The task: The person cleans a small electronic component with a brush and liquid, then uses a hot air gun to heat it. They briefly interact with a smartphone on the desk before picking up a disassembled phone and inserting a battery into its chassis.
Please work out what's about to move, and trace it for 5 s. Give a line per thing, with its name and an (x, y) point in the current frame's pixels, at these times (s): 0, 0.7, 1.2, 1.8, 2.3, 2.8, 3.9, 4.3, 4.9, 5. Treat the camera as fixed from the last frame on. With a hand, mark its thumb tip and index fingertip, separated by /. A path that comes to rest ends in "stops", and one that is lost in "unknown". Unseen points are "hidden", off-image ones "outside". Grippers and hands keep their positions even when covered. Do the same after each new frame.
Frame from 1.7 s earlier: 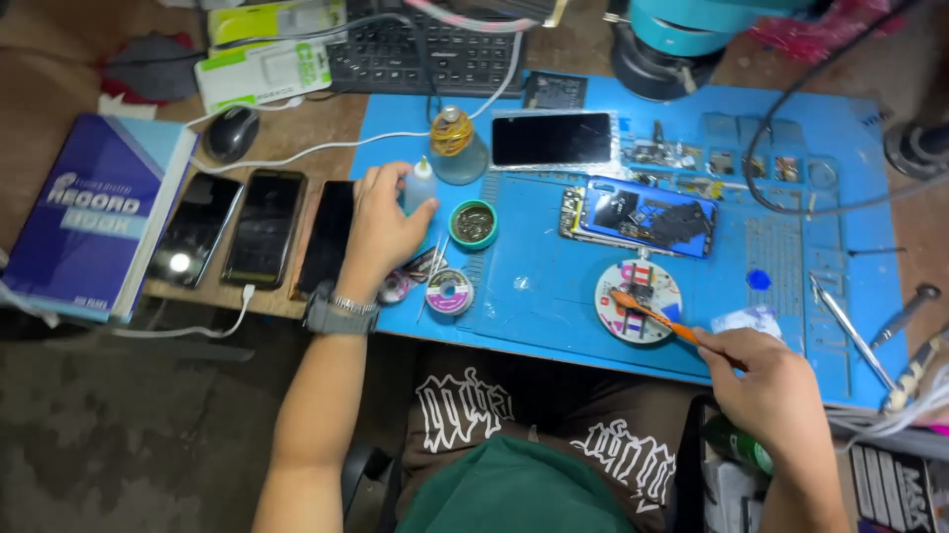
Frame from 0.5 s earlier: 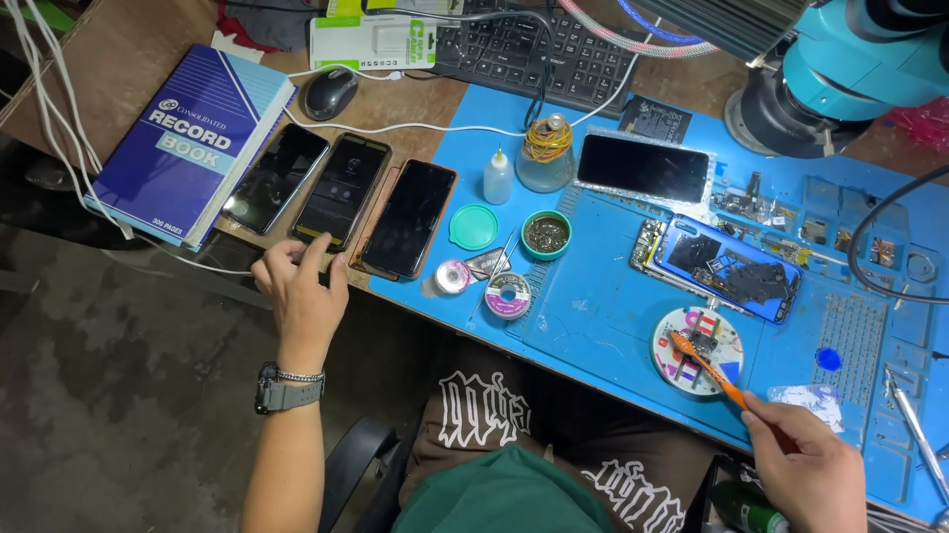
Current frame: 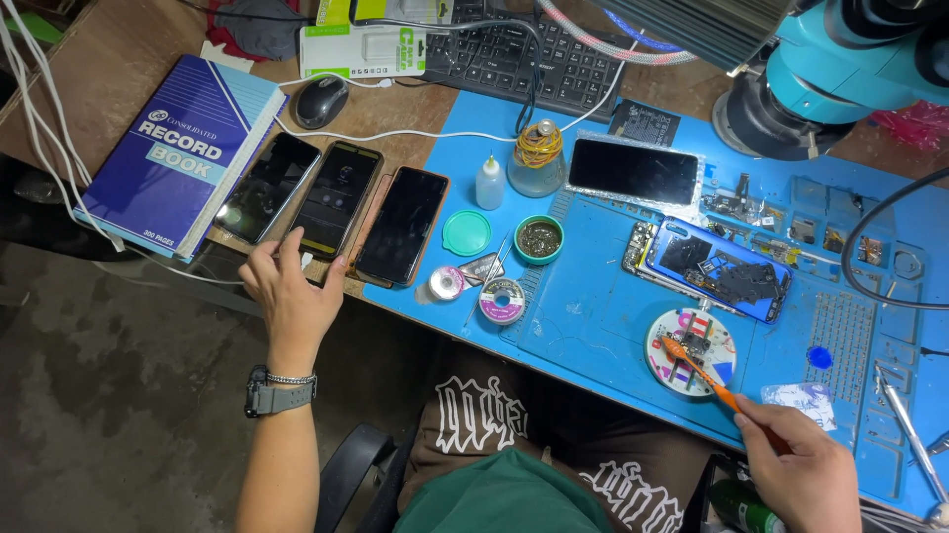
orange toothbrush: (718, 388) (713, 386) (724, 397) (731, 393) (722, 381) (710, 374) (720, 378) (714, 372) (727, 378) (760, 409)
left hand: (341, 262)/(300, 232) (350, 244)/(325, 210) (364, 256)/(321, 211) (580, 377)/(595, 343) (611, 367)/(614, 366) (577, 365)/(579, 342) (560, 364)/(564, 346) (452, 300)/(459, 280) (505, 207)/(485, 180) (505, 219)/(489, 190)
right hand: (745, 422)/(741, 402) (740, 418)/(733, 397) (755, 430)/(742, 412) (755, 419)/(745, 405) (752, 415)/(741, 392) (739, 407)/(730, 387) (748, 412)/(738, 392) (741, 406)/(733, 389) (752, 412)/(742, 395) (786, 446)/(780, 428)

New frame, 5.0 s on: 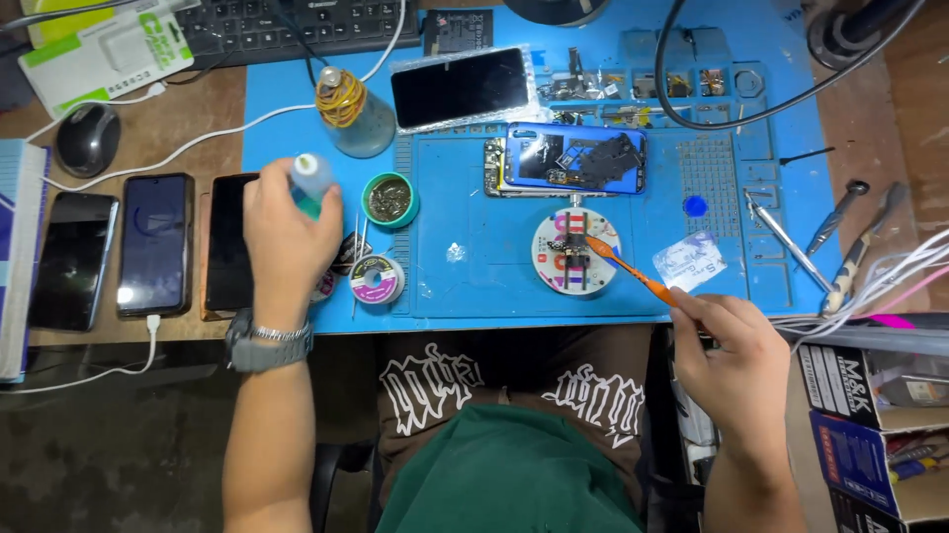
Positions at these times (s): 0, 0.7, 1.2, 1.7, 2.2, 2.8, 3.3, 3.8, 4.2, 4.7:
small clear squeeze bottle with yellow tip: (310, 179) (500, 247) (502, 244) (505, 242) (503, 248) (489, 248) (352, 215) (300, 150) stops
orange toothbrush: (647, 281) (597, 299) (590, 293) (585, 290) (586, 296) (589, 285) (591, 293) (582, 290) (584, 293) (596, 280)
left hand: (337, 195)/(302, 171) (472, 262)/(493, 227) (467, 256)/(492, 225) (469, 252)/(498, 225) (470, 259)/(491, 227) (463, 270)/(479, 230) (370, 231)/(349, 196) (322, 165)/(280, 143) (330, 210)/(295, 189) (526, 267)/(531, 243)
right hand: (678, 305)/(667, 292) (609, 333)/(602, 308) (603, 323)/(595, 302) (594, 319)/(586, 300) (594, 325)/(582, 311) (603, 313)/(590, 303) (606, 327)/(597, 327) (593, 314)/(590, 320) (604, 326)/(589, 309) (610, 309)/(602, 307)

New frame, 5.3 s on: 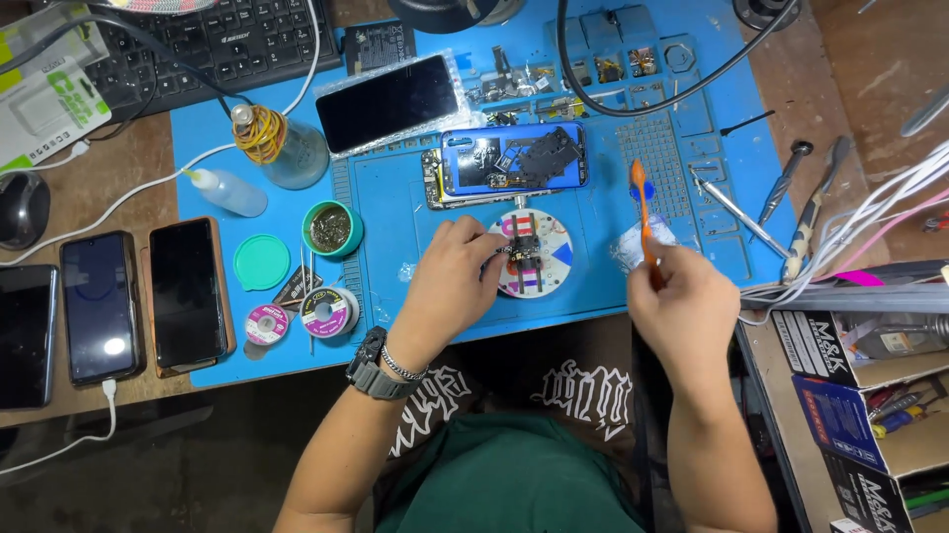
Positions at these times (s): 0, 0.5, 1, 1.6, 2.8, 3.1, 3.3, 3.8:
round white circuit board holder: (528, 253) (528, 253) (507, 271) (532, 281) (528, 288) (527, 288) (528, 291) (520, 291)
small black circuit board: (522, 246) (522, 246) (503, 262) (530, 277) (536, 284) (535, 285) (527, 285) (470, 296)
left hand: (500, 257)/(504, 244) (503, 253)/(504, 245) (480, 258)/(490, 246) (516, 339)/(530, 242) (544, 283)/(535, 278) (544, 281)/(533, 278) (542, 272)/(536, 277) (469, 299)/(468, 287)
right hand: (651, 267)/(645, 258) (544, 301)/(545, 288) (545, 278)/(550, 273) (583, 308)/(578, 293) (562, 337)/(564, 329) (569, 327)/(566, 359) (567, 330)/(565, 348) (643, 233)/(652, 228)

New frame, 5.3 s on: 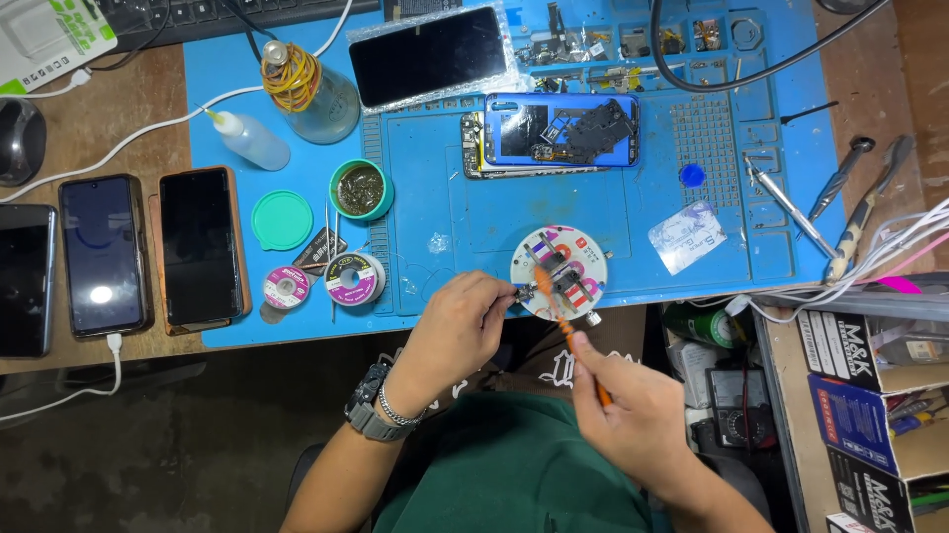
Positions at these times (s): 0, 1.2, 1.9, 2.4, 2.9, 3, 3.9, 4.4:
orange toothbrush: (571, 335) (579, 322) (567, 328) (572, 327) (582, 333) (564, 340) (684, 222) (697, 236)
small black circuit board: (523, 293) (524, 290) (522, 292) (523, 288) (520, 286) (519, 287) (526, 298) (545, 337)
left hand: (508, 302)/(511, 295) (504, 300)/(509, 296) (506, 300)/(511, 294) (506, 298)/(512, 292) (500, 305)/(507, 300) (500, 304)/(507, 299) (501, 304)/(512, 307) (521, 337)/(528, 345)
right hand: (582, 365)/(574, 339) (590, 350)/(583, 326) (581, 352)/(569, 330) (582, 356)/(574, 334) (595, 372)/(594, 343) (578, 370)/(568, 346) (684, 238)/(695, 219) (567, 337)/(567, 336)

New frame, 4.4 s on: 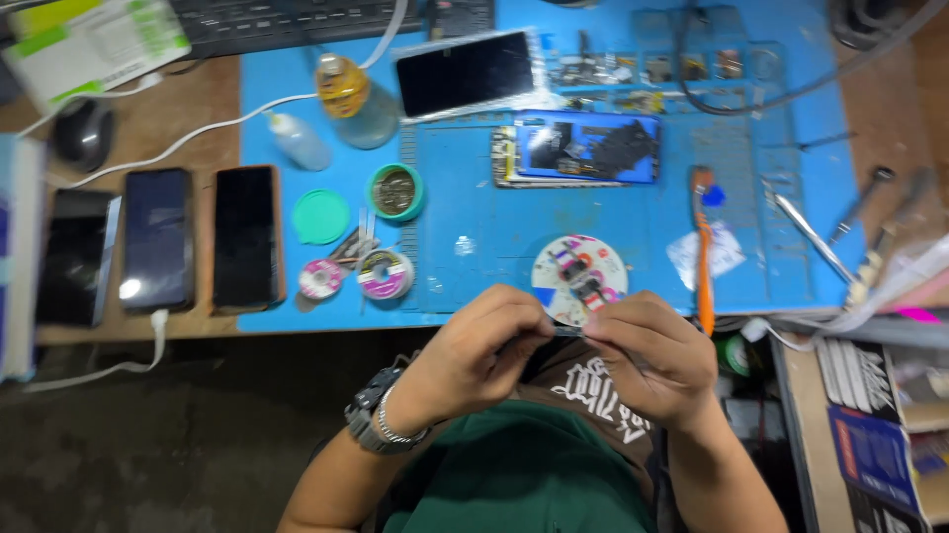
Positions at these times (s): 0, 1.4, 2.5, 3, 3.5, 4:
small black circuit board: (566, 330) (578, 357) (557, 326) (514, 260) (519, 254) (524, 247)
left hand: (544, 329)/(551, 335) (563, 366)/(564, 341) (546, 336)/(555, 322) (510, 273)/(504, 264) unknown
right hand: (587, 332)/(587, 332) (590, 366)/(591, 345) (565, 331)/(564, 332) unknown

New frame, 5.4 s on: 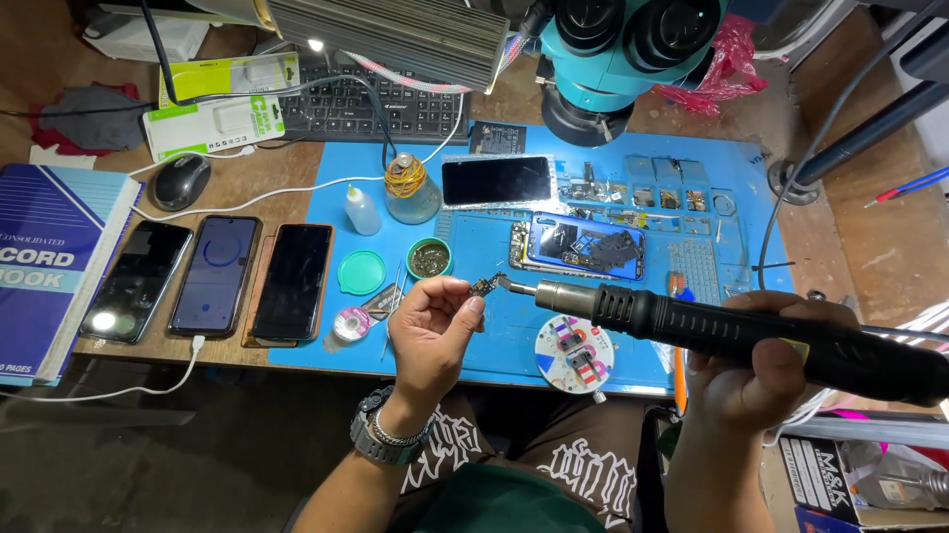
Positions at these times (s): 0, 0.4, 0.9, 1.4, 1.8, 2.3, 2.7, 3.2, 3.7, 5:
right hand: (768, 341)/(789, 313) (766, 337)/(789, 312) (766, 338)/(793, 314) (764, 339)/(789, 313) (763, 337)/(786, 314) (760, 336)/(784, 312) (759, 338)/(786, 314) (763, 334)/(786, 310) (762, 331)/(784, 308) (754, 327)/(777, 307)

